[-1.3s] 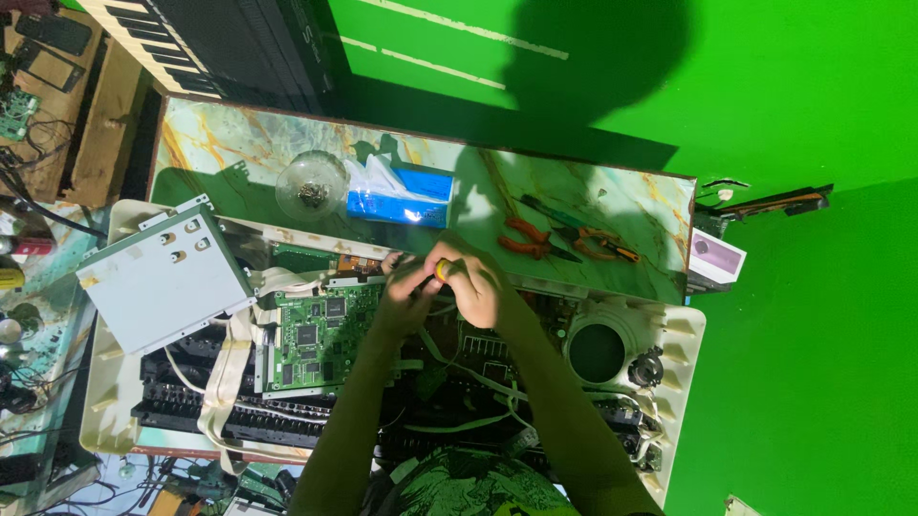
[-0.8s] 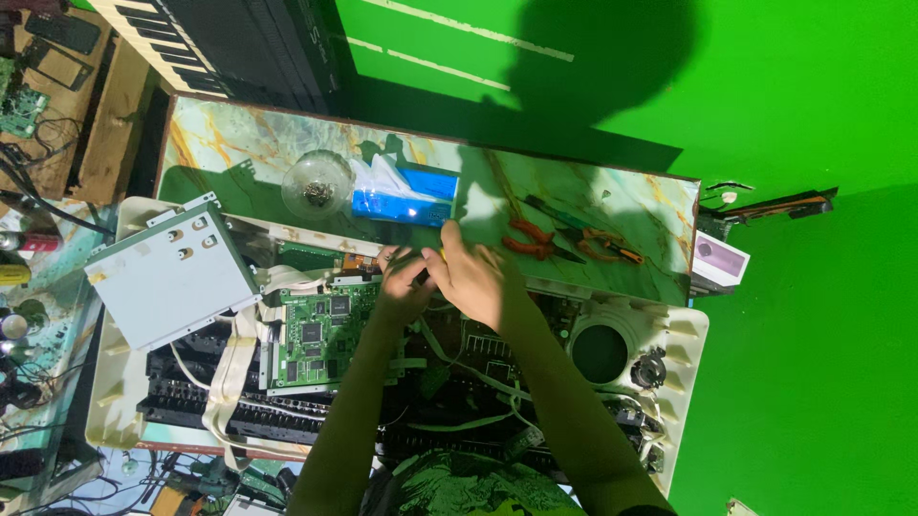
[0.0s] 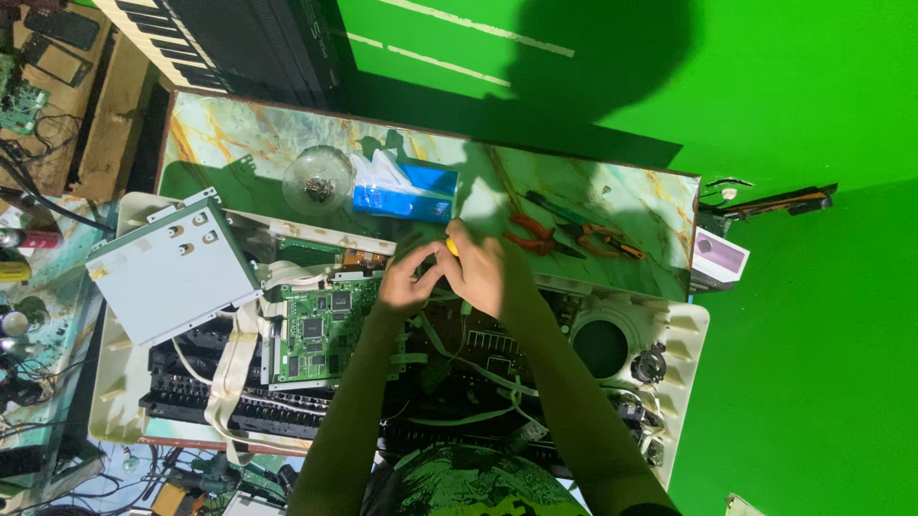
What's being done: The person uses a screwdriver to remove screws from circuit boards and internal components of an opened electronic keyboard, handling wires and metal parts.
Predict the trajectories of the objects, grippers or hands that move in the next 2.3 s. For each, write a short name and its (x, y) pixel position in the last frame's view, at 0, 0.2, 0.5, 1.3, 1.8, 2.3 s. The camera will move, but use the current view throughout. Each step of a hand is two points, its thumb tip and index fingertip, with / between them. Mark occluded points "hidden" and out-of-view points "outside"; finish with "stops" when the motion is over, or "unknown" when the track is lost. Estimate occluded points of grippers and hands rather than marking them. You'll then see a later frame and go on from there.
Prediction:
screwdriver with yellow-capped red handle: (450, 249) (451, 250) (448, 251) (447, 254) (452, 263) (490, 335)
left hand: (441, 267)/(439, 243) (440, 267)/(436, 244) (441, 267)/(438, 246) (442, 270)/(439, 249) (442, 273)/(439, 248) (401, 393)/(401, 383)
right hand: (442, 247)/(453, 226) (442, 248)/(453, 226) (439, 249)/(448, 227) (437, 252)/(446, 233) (437, 271)/(452, 257) (498, 396)/(497, 361)

